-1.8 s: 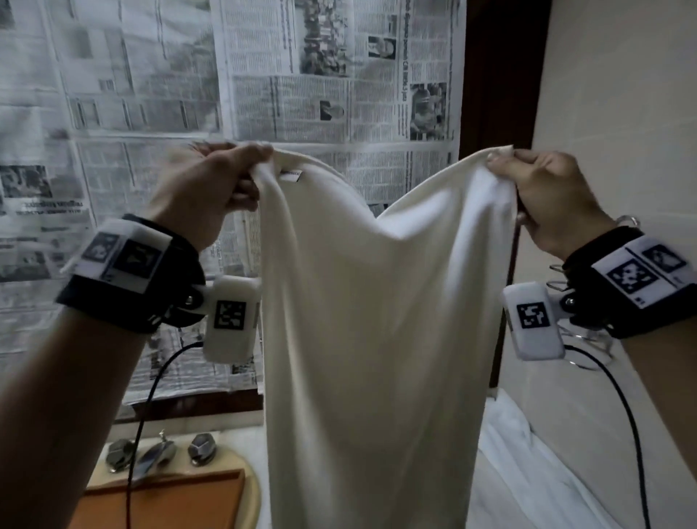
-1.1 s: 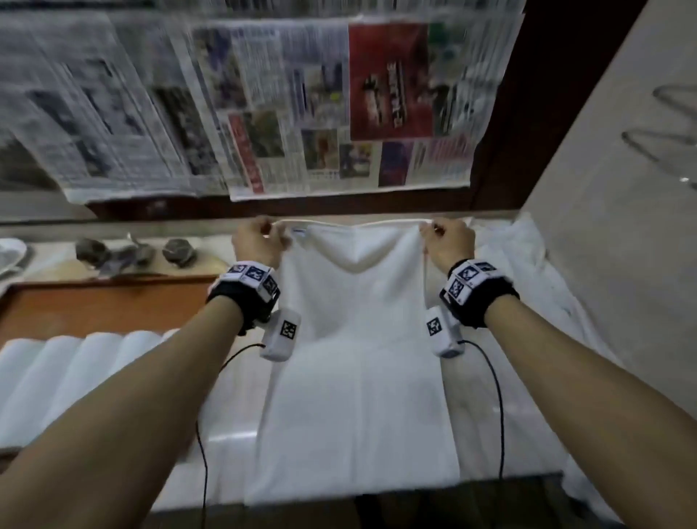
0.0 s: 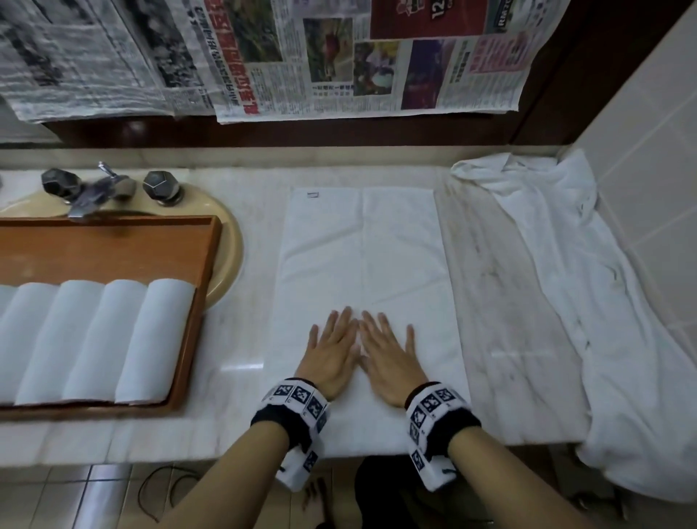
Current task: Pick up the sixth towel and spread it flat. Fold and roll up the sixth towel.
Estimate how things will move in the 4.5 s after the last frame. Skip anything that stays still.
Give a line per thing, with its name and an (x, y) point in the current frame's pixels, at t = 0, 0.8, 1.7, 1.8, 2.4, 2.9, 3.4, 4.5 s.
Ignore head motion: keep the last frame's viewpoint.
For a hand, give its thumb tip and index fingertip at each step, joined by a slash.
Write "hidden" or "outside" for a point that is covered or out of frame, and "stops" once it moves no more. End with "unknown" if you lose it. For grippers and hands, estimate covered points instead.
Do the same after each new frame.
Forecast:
left hand: (353, 343)/(349, 313) (340, 379)/(332, 342) (364, 256)/(359, 241) (364, 239)/(358, 227) (326, 213)/(317, 199) (361, 200)/(359, 189) (306, 203)/(299, 185) (336, 330)/(330, 301)
right hand: (366, 353)/(368, 318) (372, 387)/(375, 349) (368, 262)/(367, 240) (367, 248)/(365, 227) (399, 215)/(402, 193) (368, 211)/(369, 190) (397, 203)/(407, 184) (391, 327)/(398, 294)

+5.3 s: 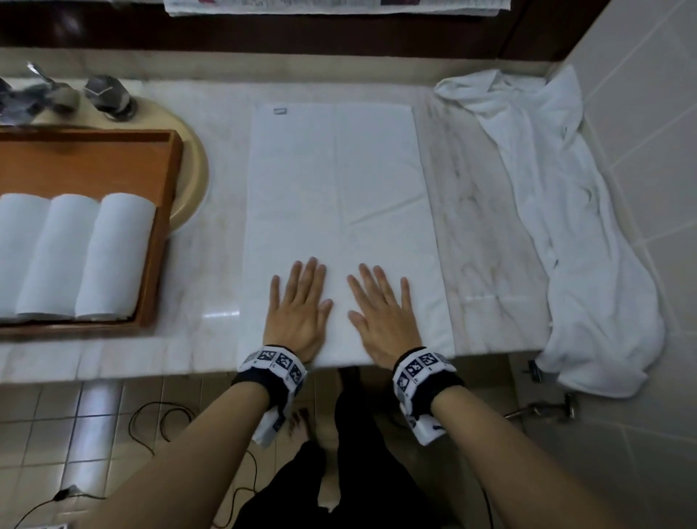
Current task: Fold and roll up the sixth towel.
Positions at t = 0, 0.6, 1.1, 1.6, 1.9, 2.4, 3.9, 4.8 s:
white hand towel: (343, 229) (343, 229) (343, 229) (343, 242) (341, 232) (331, 234) (310, 236) (303, 237)
left hand: (328, 299)/(319, 266) (316, 230)/(305, 208) (292, 172)/(273, 148) (291, 169)/(270, 145) (304, 150)/(289, 145) (357, 161)/(342, 174) (248, 163)/(252, 177) (252, 164)/(248, 180)
right hand: (352, 311)/(353, 277) (337, 245)/(342, 215) (375, 147)/(377, 126) (406, 108)/(402, 109) (352, 95)/(345, 84) (328, 67)/(321, 76) (286, 104)/(287, 99) (310, 149)/(306, 121)

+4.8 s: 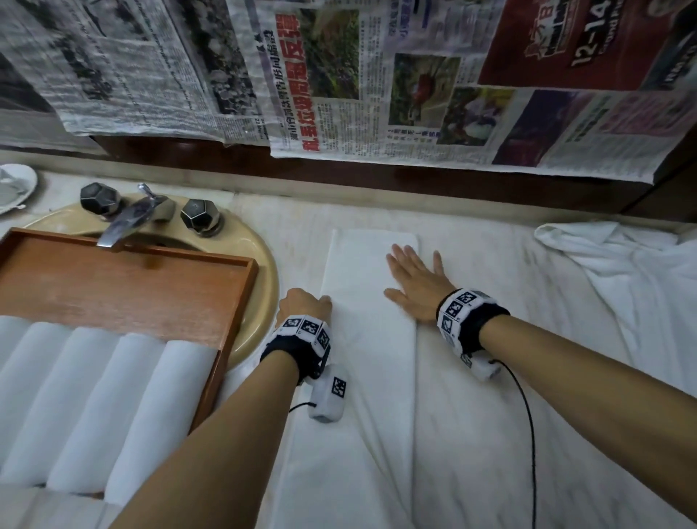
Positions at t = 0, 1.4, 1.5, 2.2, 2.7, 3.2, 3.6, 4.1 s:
white hand towel: (362, 371) (359, 420) (356, 424) (357, 430) (354, 428) (357, 426) (350, 433) (348, 434)
left hand: (324, 299)/(316, 314) outside outside outside outside outside outside outside
right hand: (388, 291)/(387, 257) (390, 517)/(392, 423) (391, 515)/(394, 423) (397, 512)/(394, 440) (403, 511)/(396, 443) (299, 510)/(287, 504) (297, 486)/(284, 490) (296, 467)/(288, 471)

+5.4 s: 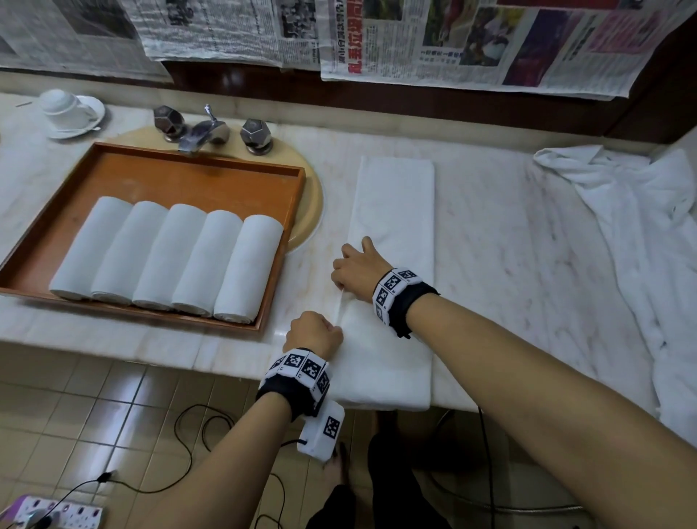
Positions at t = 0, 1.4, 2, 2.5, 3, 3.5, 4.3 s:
white hand towel: (388, 278) (395, 272) (397, 251) (394, 250) (395, 257) (393, 261) (393, 267)
left hand: (335, 329)/(336, 336) (397, 211)/(381, 199) (381, 216)/(371, 193) (385, 172)/(379, 150) (387, 243)/(384, 218) (334, 289)/(331, 260) (362, 324)/(367, 292)
right hand: (354, 277)/(341, 283) (423, 241)/(420, 219) (423, 230)/(428, 206) (427, 190)/(428, 167) (422, 257)/(431, 230) (431, 307)/(452, 281) (401, 331)/(413, 298)

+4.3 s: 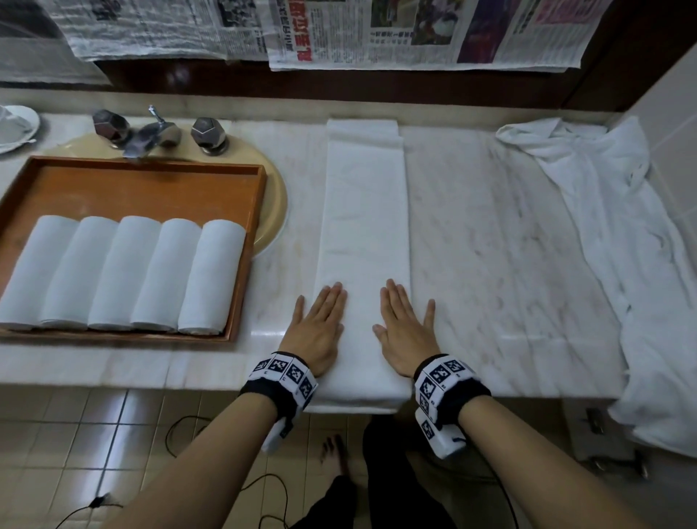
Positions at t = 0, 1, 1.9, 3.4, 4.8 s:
left hand: (337, 321)/(339, 288) (355, 334)/(351, 300) (359, 326)/(357, 293) (328, 369)/(331, 363) (338, 358)/(337, 348)
right hand: (377, 324)/(387, 289) (361, 336)/(372, 300) (389, 335)/(398, 300) (406, 368)/(398, 366) (405, 362)/(401, 357)

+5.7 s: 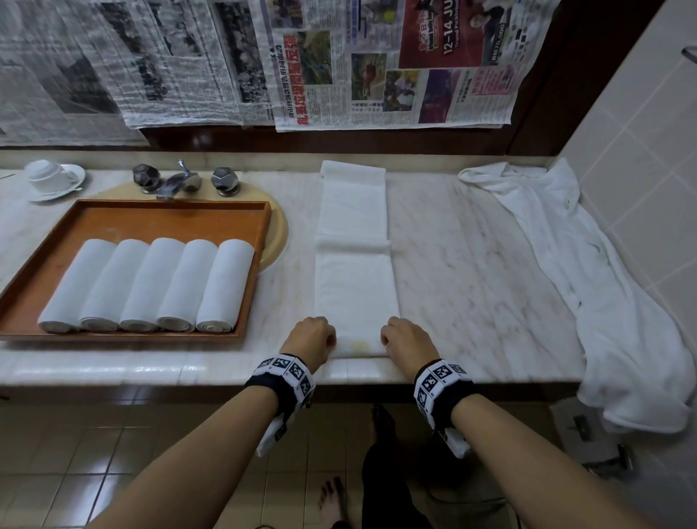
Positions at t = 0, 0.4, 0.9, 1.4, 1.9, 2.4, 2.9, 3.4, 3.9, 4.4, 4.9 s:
left hand: (328, 339)/(331, 342) (337, 348)/(332, 343) (332, 341)/(332, 339) (336, 357)/(331, 351) (332, 343)/(338, 336) (334, 336)/(340, 336) (334, 342)/(341, 333) (338, 332)/(347, 332) (339, 336)/(345, 331) (341, 326)/(350, 325) (340, 359)/(351, 348)
right hand: (395, 339)/(390, 343) (390, 372)/(388, 359) (389, 341)/(387, 341) (378, 375)/(380, 357) (382, 349)/(378, 343) (377, 351)/(376, 351) (384, 349)/(371, 339) (377, 339)/(371, 338) (382, 341)/(367, 329) (376, 343)/(373, 339) (379, 339)/(366, 332)

